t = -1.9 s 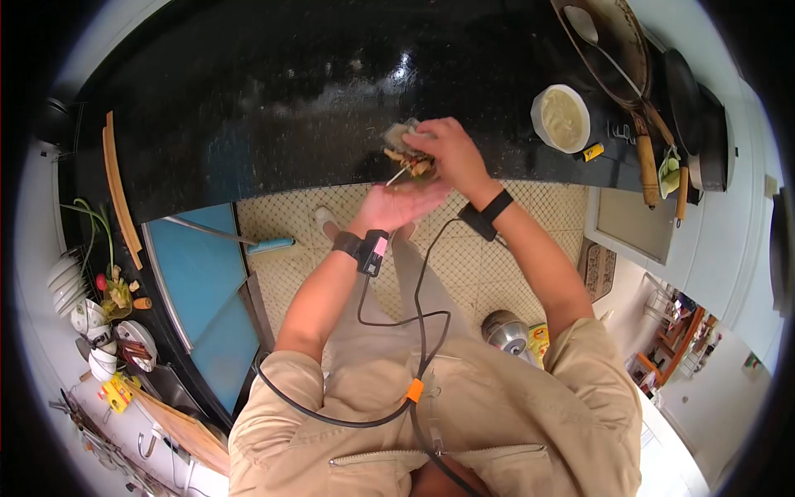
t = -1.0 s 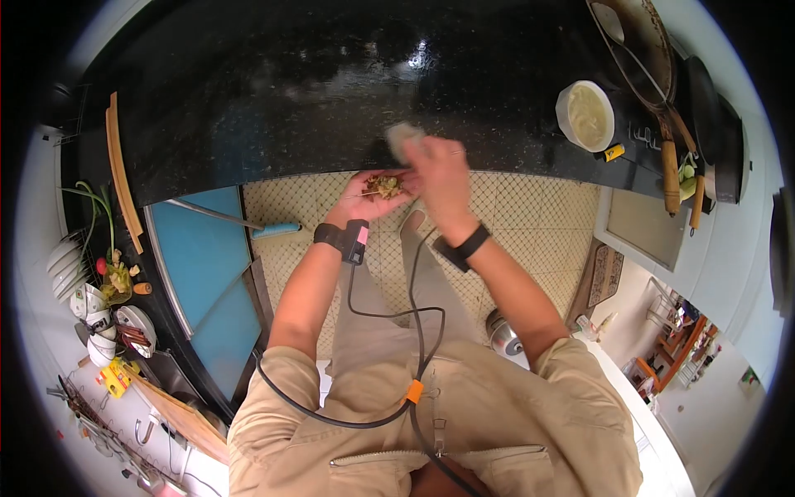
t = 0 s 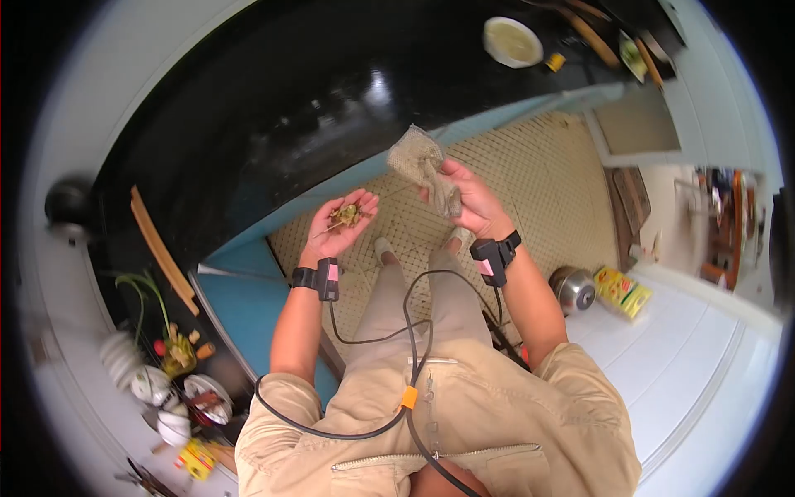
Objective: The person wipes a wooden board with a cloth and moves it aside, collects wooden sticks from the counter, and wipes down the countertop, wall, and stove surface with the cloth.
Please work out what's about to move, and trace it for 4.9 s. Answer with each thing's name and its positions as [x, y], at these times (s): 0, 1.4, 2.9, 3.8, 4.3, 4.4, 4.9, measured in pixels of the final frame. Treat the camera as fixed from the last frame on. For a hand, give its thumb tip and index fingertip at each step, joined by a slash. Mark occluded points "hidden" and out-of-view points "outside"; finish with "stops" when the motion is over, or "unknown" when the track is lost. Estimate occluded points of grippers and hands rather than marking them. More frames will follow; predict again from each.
grey-brown cloth: [422, 166] outside [637, 362] [664, 189] [617, 116] [602, 98] [572, 75]
handful of food scraps: [344, 216] [677, 360] hidden hidden hidden hidden hidden
white bowl of soup: [512, 42] [512, 42] [512, 42] [512, 42] [512, 42] [512, 42] [493, 44]
left hand: [341, 197]/[362, 188] [684, 362]/[678, 371] [697, 263]/[701, 259] [528, 161]/[513, 150] [524, 60]/[500, 64] [519, 54]/[497, 59] [506, 48]/[498, 47]
right hand: [437, 171]/[424, 158] outside [635, 371]/[635, 369] [673, 190]/[663, 181] [624, 101]/[612, 103] [612, 86]/[603, 89] [582, 73]/[571, 68]

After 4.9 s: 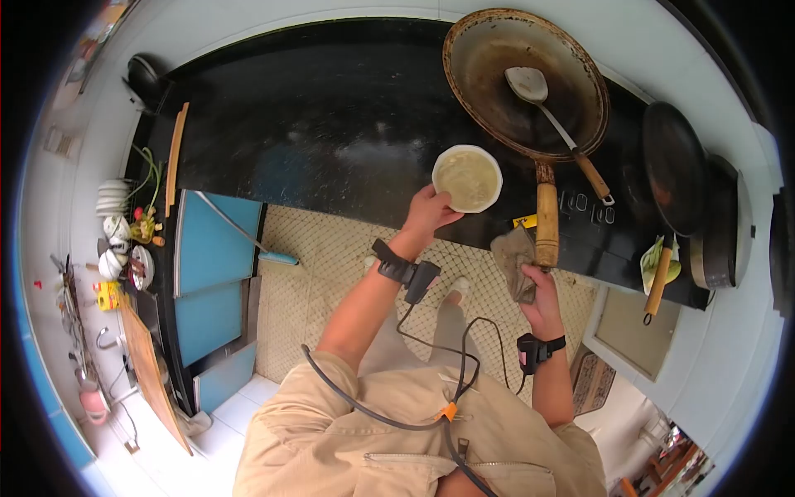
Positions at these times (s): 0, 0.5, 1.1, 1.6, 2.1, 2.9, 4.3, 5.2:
grey-brown cloth: [515, 258] [441, 164] [447, 96] [450, 133] [470, 155] [440, 117] [361, 62] [404, 122]
white bowl of soup: [467, 179] [331, 160] [273, 147] stops
left hand: [451, 194]/[456, 186] [312, 176]/[323, 167] [260, 164]/[269, 159] [263, 184]/[272, 185] [392, 273]/[400, 268] [386, 298]/[388, 290] [338, 270]/[347, 275] [336, 285]/[344, 291]
right hand: [527, 263]/[524, 251] [446, 183]/[450, 166] [443, 110]/[450, 93] [449, 149]/[453, 130] [466, 170]/[468, 152] [444, 136]/[443, 117] [365, 74]/[357, 63] [398, 140]/[401, 121]

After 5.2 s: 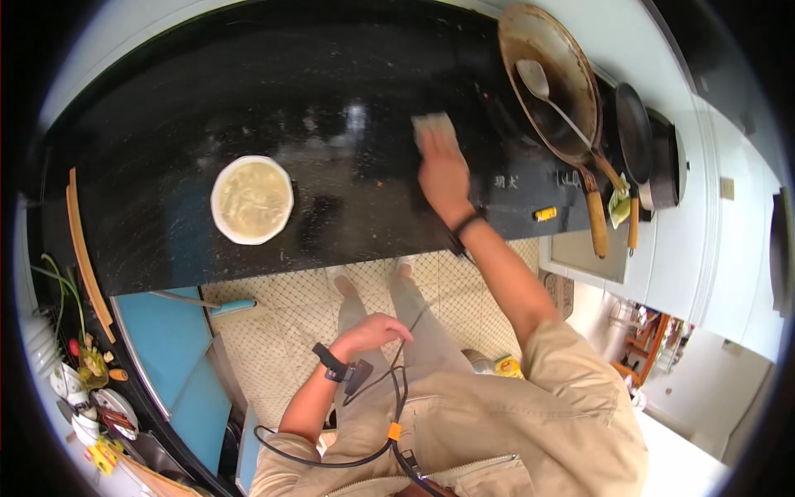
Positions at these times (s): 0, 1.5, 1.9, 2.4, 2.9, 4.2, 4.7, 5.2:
grey-brown cloth: [434, 130] [594, 216] [491, 219] [574, 221] [574, 238] [506, 162] [545, 189] [531, 178]
yellow lighter: [545, 214] [562, 213] [420, 203] [380, 198] [387, 203] stops
rusty wok with wooden handle: [549, 84] [549, 84] [549, 84] [549, 84] [549, 84] [549, 84] [556, 89] [470, 217]
metal spatula with wooden handle: [570, 124] [570, 124] [570, 124] [570, 124] [570, 124] [570, 124] [566, 131] [497, 270]
left hand: [399, 334]/[410, 335] [552, 216]/[554, 213] [431, 224]/[426, 220] [391, 215]/[383, 216] [419, 232]/[395, 217] [572, 249]/[567, 232] [610, 225]/[604, 228] [552, 400]/[541, 395]
right hand: [429, 153]/[428, 129] [592, 226]/[593, 211] [485, 235]/[481, 221] [570, 233]/[572, 220] [579, 236]/[577, 222] [510, 182]/[508, 165] [541, 214]/[542, 195] [532, 199]/[529, 179]

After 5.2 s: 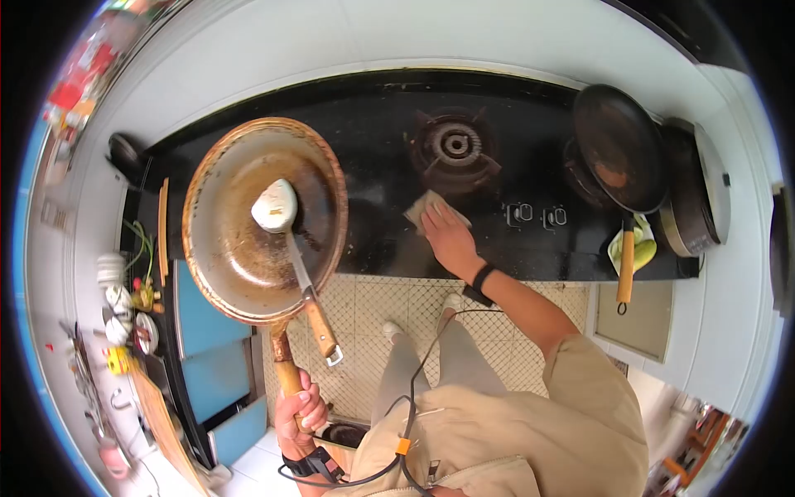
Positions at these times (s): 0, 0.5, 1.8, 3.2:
grey-brown cloth: [429, 210] [429, 234] [459, 182] [439, 207]
rusty wok with wooden handle: [265, 220] [230, 280] [253, 271] [259, 263]
metal spatula with wooden handle: [298, 263] [267, 314] [285, 312] [299, 291]
left hand: [304, 390]/[303, 382] [295, 424]/[296, 417] [282, 425]/[285, 416] [284, 419]/[284, 411]
right hand: [433, 232]/[426, 211] [438, 251]/[431, 234] [447, 204]/[454, 200] [448, 227]/[440, 208]

